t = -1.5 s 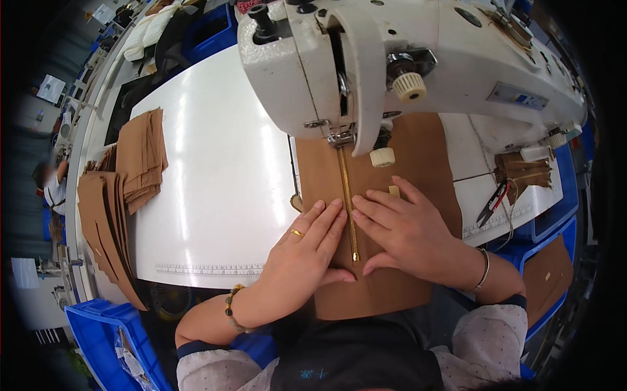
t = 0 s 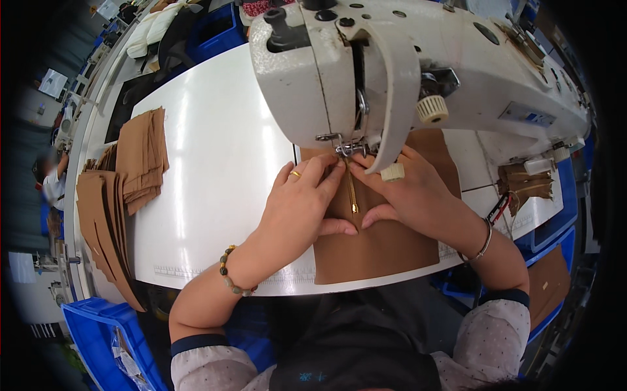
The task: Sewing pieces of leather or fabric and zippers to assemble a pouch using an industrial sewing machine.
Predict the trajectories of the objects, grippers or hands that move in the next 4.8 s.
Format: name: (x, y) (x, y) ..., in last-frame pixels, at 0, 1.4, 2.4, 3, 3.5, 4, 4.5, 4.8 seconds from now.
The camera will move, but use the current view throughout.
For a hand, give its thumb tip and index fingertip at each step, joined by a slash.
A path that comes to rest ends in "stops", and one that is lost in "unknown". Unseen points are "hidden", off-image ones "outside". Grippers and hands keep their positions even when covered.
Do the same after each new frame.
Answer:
brown panel with sewn-in zipper: (382, 191) (382, 185) (371, 165) (363, 162) (359, 162) (358, 164) (358, 163) (362, 160)
left hand: (351, 229)/(340, 164) (349, 249)/(347, 205) (351, 206)/(341, 164) (352, 222)/(344, 179) (349, 207)/(338, 164) (348, 204)/(339, 163) stops
right hand: (368, 225)/(365, 181) (374, 249)/(366, 206) (368, 212)/(364, 171) (368, 212)/(363, 176) (364, 208)/(360, 171) (364, 204)/(356, 162) (366, 202)/(360, 161) (374, 184)/(365, 158)

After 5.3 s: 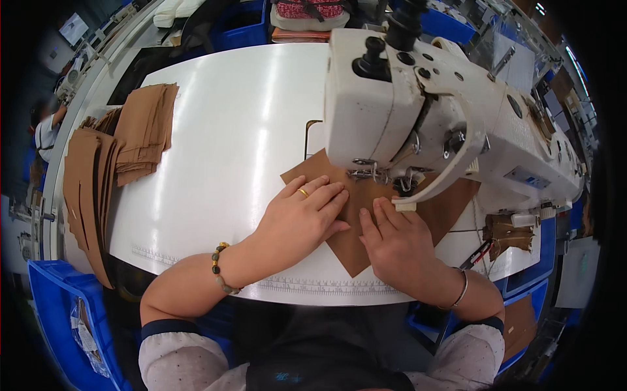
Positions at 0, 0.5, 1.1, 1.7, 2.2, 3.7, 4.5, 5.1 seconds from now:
brown panel with sewn-in zipper: (382, 191) (397, 200) (405, 201) (403, 216) (400, 228) (389, 226) (396, 216) (396, 216)
left hand: (342, 225)/(342, 194) (333, 224)/(337, 191) (331, 225)/(330, 191) (332, 244)/(335, 193) (336, 247)/(336, 194) (344, 241)/(338, 188) stops
right hand: (367, 238)/(367, 212) (346, 257)/(347, 230) (450, 236)/(449, 212) (404, 297)/(410, 299) (352, 233)/(359, 211) (353, 223)/(365, 205) (399, 179)/(400, 171) (394, 188)/(408, 184)

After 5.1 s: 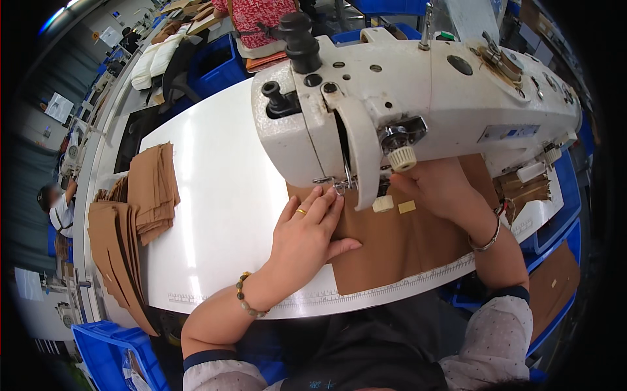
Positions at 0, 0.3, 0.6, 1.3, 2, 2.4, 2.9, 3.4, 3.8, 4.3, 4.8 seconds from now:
brown panel with sewn-in zipper: (397, 210) (393, 214) (397, 201) (409, 196) (395, 204) (389, 251) (388, 283) (386, 287) (395, 296) (394, 330) (573, 271)
red and black thread snips: (496, 219) (496, 219) (496, 219) (496, 219) (489, 217) (544, 218) (383, 224) (367, 200) (451, 168) (467, 173) (467, 173)
left hand: (356, 246)/(337, 199) (356, 242)/(338, 193) (353, 235)/(338, 190) (337, 225)/(341, 196) (351, 265)/(353, 228) (352, 302)/(359, 278) (350, 332)/(359, 313) (349, 337)/(359, 319) (345, 340)/(356, 325) (313, 346)/(309, 351) (292, 285)/(256, 264)
right hand: (386, 184)/(400, 176) (379, 209)/(402, 199) (340, 284)/(340, 221) (292, 274)/(302, 253) (494, 226)/(488, 215) (545, 214)/(540, 212) (397, 229)/(384, 214) (387, 199)/(371, 187) (440, 183)/(445, 161) (419, 259)/(436, 243) unknown

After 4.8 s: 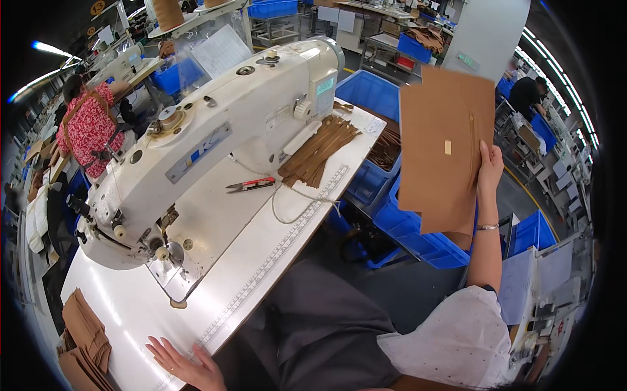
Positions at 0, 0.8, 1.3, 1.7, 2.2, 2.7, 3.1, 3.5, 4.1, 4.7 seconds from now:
brown panel with sewn-in zipper: (446, 152) (439, 170) stops
brown zipper with gold teeth: hidden hidden (329, 143) (303, 243) (234, 296) (220, 294) (227, 298) (224, 302) (226, 300) (240, 277)
small brown fabric rectangle: (84, 321) (84, 321) (84, 321) (84, 321) (84, 321) (84, 321) (84, 321) (80, 319) (181, 311) (219, 297)
left hand: (197, 341)/(160, 337) (191, 347)/(174, 330) (198, 346)/(181, 329) (197, 320)/(178, 302) (170, 271)/(166, 267) (173, 270)/(169, 249) (139, 279)/(132, 268) (86, 323)/(89, 325) (170, 327)/(170, 318) (197, 299)/(192, 297)
right hand: (481, 142)/(482, 144) (367, 142)/(360, 139) (344, 128)/(344, 124) (296, 226)/(280, 227) (221, 290)/(206, 296) (219, 286)/(212, 286) (215, 285)/(210, 286) (211, 284)/(201, 289) (211, 287)/(200, 286) (220, 263)/(201, 266)

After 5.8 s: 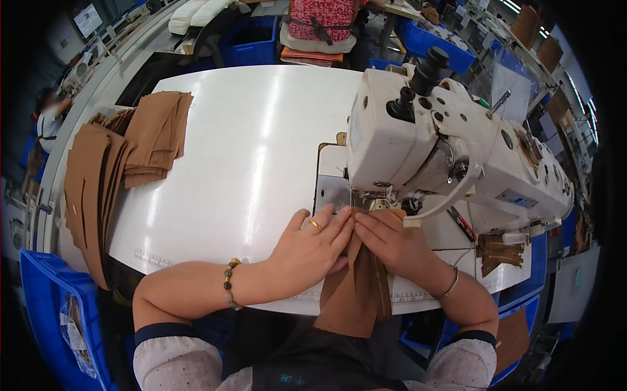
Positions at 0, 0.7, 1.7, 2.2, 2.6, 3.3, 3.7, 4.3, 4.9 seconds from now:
brown zipper with gold teeth: (382, 274) (390, 264) (379, 265) (373, 265) (359, 262) (356, 263) (357, 269) (355, 265) (362, 264)
small brown fabric rectangle: (353, 274) (362, 264) (367, 253) (363, 260) (367, 264) (368, 265) stops
left hand: (335, 258)/(349, 220) (341, 248)/(349, 213) (343, 283)/(353, 252) (346, 261)/(350, 213) (339, 263)/(347, 218) (334, 264)/(344, 220) (337, 274)/(343, 228) (336, 265)/(346, 219) (337, 261)/(353, 213)
right hand: (374, 243)/(359, 225) (375, 225)/(358, 207) (347, 331)/(346, 312) (367, 261)/(366, 246) (363, 252)/(353, 236) (362, 246)/(354, 226) (363, 259)/(354, 234) (360, 257)/(353, 226) (372, 255)/(360, 220)

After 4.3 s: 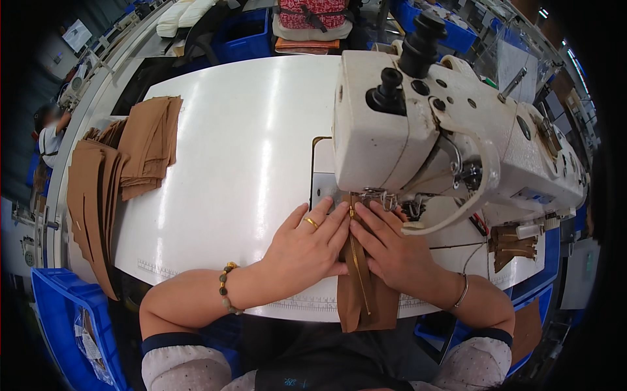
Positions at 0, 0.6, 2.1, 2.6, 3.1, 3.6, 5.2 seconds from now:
brown zipper with gold teeth: (359, 266) (366, 264) (358, 250) (358, 249) (356, 253) (356, 257) hidden
small brown fabric rectangle: (370, 269) (376, 268) (382, 250) (382, 251) (379, 260) (377, 258) (400, 286)
brown panel with zipper slot: (87, 205) (87, 205) (87, 205) (87, 205) (87, 205) (87, 205) (322, 306)
left hand: (339, 266)/(347, 218) (340, 261)/(354, 210) (340, 310)/(353, 291) (339, 313)/(350, 295) (336, 317)/(351, 300) (286, 317)/(284, 300) (371, 316)/(379, 277)
right hand: (364, 257)/(355, 225) (377, 253)/(362, 218) (360, 321)/(352, 319) (356, 328)/(353, 324) (349, 274)/(354, 222) (352, 287)/(358, 222) (364, 254)/(354, 221)

